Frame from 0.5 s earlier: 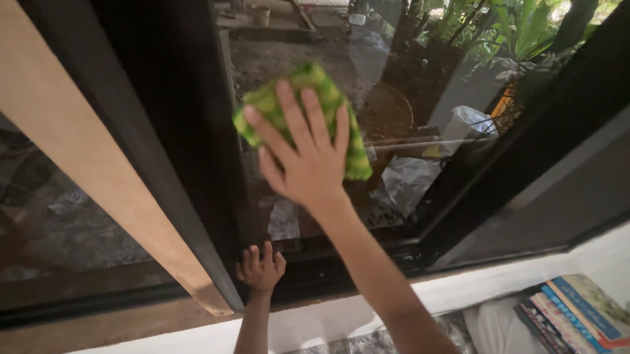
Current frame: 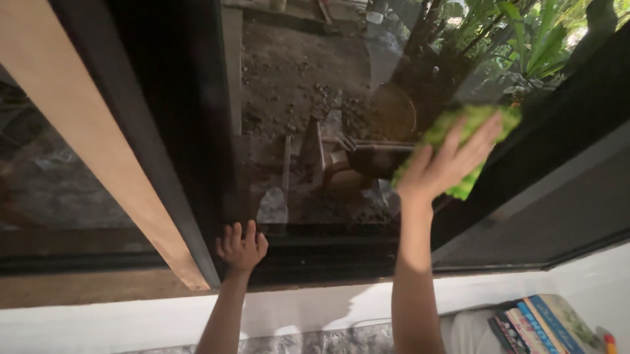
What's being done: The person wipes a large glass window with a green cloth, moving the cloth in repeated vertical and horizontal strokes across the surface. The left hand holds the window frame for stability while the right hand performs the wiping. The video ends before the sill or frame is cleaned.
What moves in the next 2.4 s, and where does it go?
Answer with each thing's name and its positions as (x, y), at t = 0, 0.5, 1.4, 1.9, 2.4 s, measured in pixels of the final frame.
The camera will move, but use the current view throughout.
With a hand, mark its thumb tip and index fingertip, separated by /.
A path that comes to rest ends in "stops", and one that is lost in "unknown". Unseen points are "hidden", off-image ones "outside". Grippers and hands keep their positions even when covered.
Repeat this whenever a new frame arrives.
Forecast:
green cleaning cloth: (458, 149) (429, 204) (427, 191) (292, 181) (359, 124)
left hand: (263, 233)/(254, 219) (265, 232)/(261, 218) (247, 260)/(248, 262) (211, 198)/(130, 177) (205, 199)/(127, 176)
right hand: (435, 138)/(458, 110) (404, 200)/(432, 180) (404, 182)/(434, 163) (260, 184)/(249, 163) (313, 117)/(319, 85)

